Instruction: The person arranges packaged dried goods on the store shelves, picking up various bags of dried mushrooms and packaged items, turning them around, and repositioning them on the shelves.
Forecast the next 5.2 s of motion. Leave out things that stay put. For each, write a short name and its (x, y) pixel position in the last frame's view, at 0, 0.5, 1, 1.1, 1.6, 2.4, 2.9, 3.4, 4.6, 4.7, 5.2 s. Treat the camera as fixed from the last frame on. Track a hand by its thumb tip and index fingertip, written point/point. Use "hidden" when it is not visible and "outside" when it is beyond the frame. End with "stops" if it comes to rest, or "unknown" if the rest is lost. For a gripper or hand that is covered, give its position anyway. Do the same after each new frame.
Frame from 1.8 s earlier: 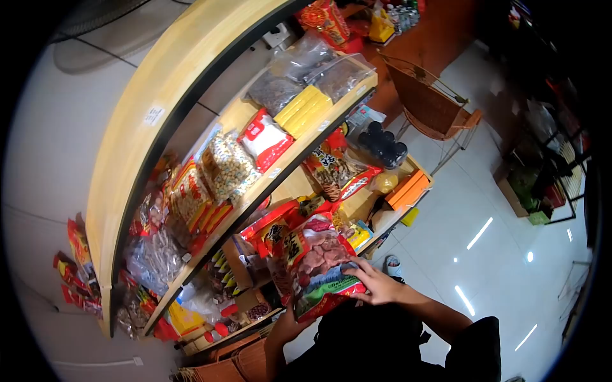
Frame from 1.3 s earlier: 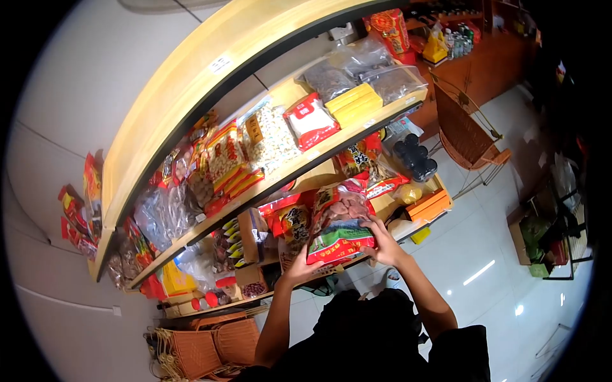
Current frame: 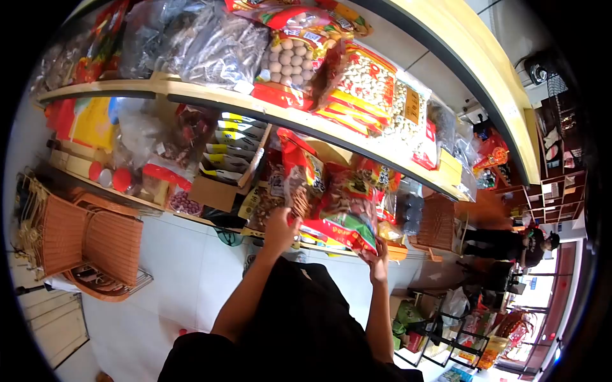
red and green bag of red mushrooms: (348, 205) (361, 200) (362, 202) (360, 205) (360, 202) (376, 199) (352, 198) (294, 186) (293, 184) (291, 187) (297, 187)
red and yellow bag of antler mushrooms: (300, 181) (288, 185) (295, 186) (298, 188) (297, 186) (282, 181) stops
yellow bag of dried daylilies: (316, 233) (316, 233) (316, 233) (316, 233) (316, 233) (316, 233) (316, 233) (315, 204) (339, 186) (332, 194) (335, 215)
left hand: (297, 218)/(288, 210) (255, 217)/(249, 211) (271, 217)/(256, 210) (280, 214)/(265, 208) (294, 236)/(287, 218) (345, 219)/(347, 227) (322, 223)/(322, 220) (267, 214)/(276, 210) (267, 215)/(278, 214) (268, 217)/(277, 215) (270, 222)/(275, 218)
right hand: (365, 250)/(375, 235) (355, 235)/(363, 222) (364, 247)/(372, 240) (362, 247)/(372, 241) (359, 243)/(373, 233) (371, 232)/(382, 220) (350, 245)/(355, 222) (338, 223)/(350, 213) (368, 191)/(361, 190) (361, 196)/(353, 197) (354, 224)/(356, 220)

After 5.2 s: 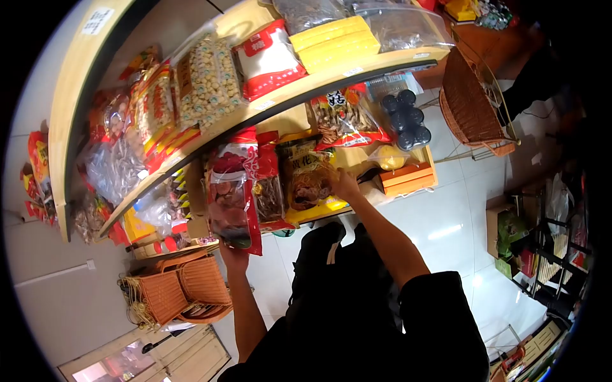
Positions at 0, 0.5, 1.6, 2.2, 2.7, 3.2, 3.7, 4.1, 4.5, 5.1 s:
red and green bag of red mushrooms: (232, 191) (246, 192) (270, 182) (278, 182) (264, 196) (284, 242) (269, 265) (178, 260) (55, 252) (29, 198)
yellow bag of dried daylilies: (311, 179) (326, 180) stops
left hand: (218, 235)/(230, 227) (230, 240)/(234, 235) (229, 198)/(223, 188) (252, 198)/(245, 188) (245, 218)/(243, 206) (260, 270)/(262, 263) (250, 305)/(241, 288) (186, 308)/(169, 290) (80, 289)/(71, 269) (25, 199)/(33, 183)
right hand: (330, 177)/(338, 169) (278, 221)/(282, 202) (292, 216)/(306, 199) (302, 214)/(310, 208) (288, 233)/(307, 219) (310, 285)/(330, 265) (306, 319)/(326, 299) (236, 317)/(247, 296) (133, 290)/(97, 286) (38, 219)/(22, 192)

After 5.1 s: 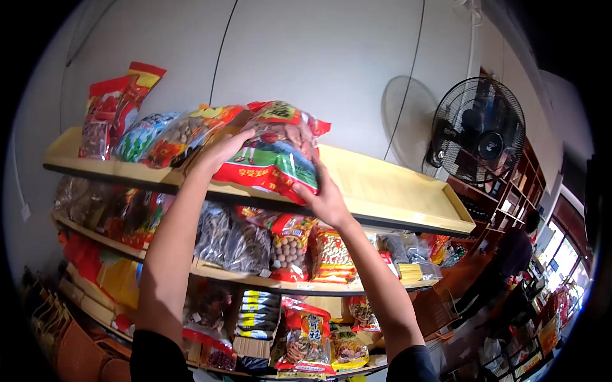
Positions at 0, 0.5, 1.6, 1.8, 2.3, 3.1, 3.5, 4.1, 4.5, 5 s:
red and green bag of red mushrooms: (275, 150) (263, 142) (255, 147) (255, 149) (255, 149) (247, 150) (245, 149) (239, 151) stops
left hand: (254, 132)/(252, 141) (243, 127)/(239, 130) (223, 167)/(214, 146) (226, 172)/(219, 149) (227, 168)/(217, 151) (226, 167)/(212, 151) (222, 166)/(207, 151) stops
right hand: (296, 186)/(317, 156) (286, 165)/(300, 144) (268, 181)/(284, 147) (268, 181)/(283, 149) (267, 181)/(282, 148) (275, 179)/(285, 148) (274, 179)/(285, 148) (274, 179)/(286, 150) (275, 178)/(290, 150) (277, 180)/(292, 153)

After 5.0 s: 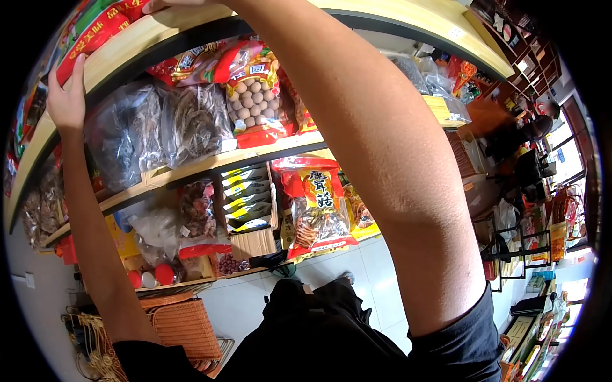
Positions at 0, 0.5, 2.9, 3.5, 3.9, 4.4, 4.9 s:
red and green bag of red mushrooms: (94, 23) (92, 25) (88, 26) (114, 11) outside stops
left hand: (79, 57)/(61, 62) (79, 58)/(65, 61) (79, 56)/(62, 59) (78, 59)/(62, 63) (71, 88)/(55, 93) (365, 217)/(361, 205) (374, 177)/(364, 170)
right hand: (152, 5)/outside (151, 6)/outside (147, 11)/outside (379, 222)/(378, 219) (396, 234)/(396, 225) (405, 180)/(412, 172) (403, 173)/(409, 167)

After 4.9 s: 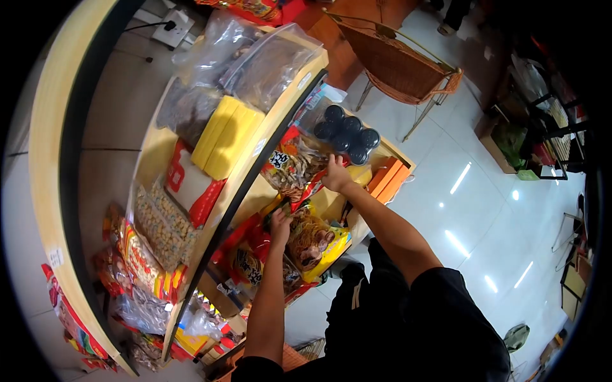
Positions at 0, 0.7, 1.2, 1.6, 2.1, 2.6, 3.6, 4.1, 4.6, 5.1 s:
red and yellow bag of antler mushrooms: (295, 169) (291, 171) (282, 189) (288, 229) (295, 239) (295, 234) (294, 242) (315, 255) (290, 284) (201, 315)
left hand: (289, 215)/(280, 207) (287, 193)/(287, 197) (278, 216)/(278, 213) (263, 266)/(262, 266) (282, 285)/(282, 277) (278, 262)/(280, 259) (304, 289)/(290, 281) (308, 308)/(294, 292) (270, 346)/(255, 326) outside/(203, 366)
right hand: (324, 177)/(331, 154) (325, 178)/(326, 159) (311, 196)/(307, 180) (316, 250)/(313, 236) (322, 244)/(330, 235) (315, 258)/(327, 234) (339, 283)/(337, 256) (344, 312)/(349, 282) (310, 345)/(316, 322) (250, 380)/(238, 364)

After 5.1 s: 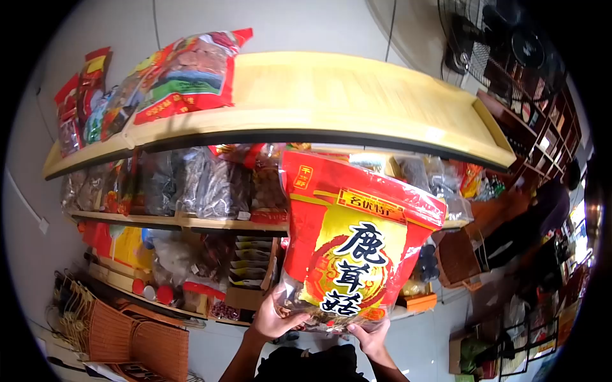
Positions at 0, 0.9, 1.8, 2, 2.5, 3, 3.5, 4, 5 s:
red and yellow bag of antler mushrooms: (352, 248) (320, 72) (288, 71) (289, 71) (287, 70) (286, 68) (282, 68) (245, 53) (245, 53)
left hand: (305, 314)/(296, 280) (259, 182)/(219, 119) (243, 67)/(235, 58) (242, 69)/(235, 62) (240, 71)/(235, 62) (241, 71)/(236, 62) (240, 71)/(235, 64) (212, 70)/(224, 56) (300, 304)/(297, 299)
right hand: (345, 324)/(363, 298) (348, 156)/(365, 114) (308, 58)/(314, 67) (309, 59)/(317, 70) (310, 62)/(318, 73) (312, 61)/(326, 69) (356, 268)/(354, 266) (346, 320)/(345, 314) (333, 320)/(329, 314)

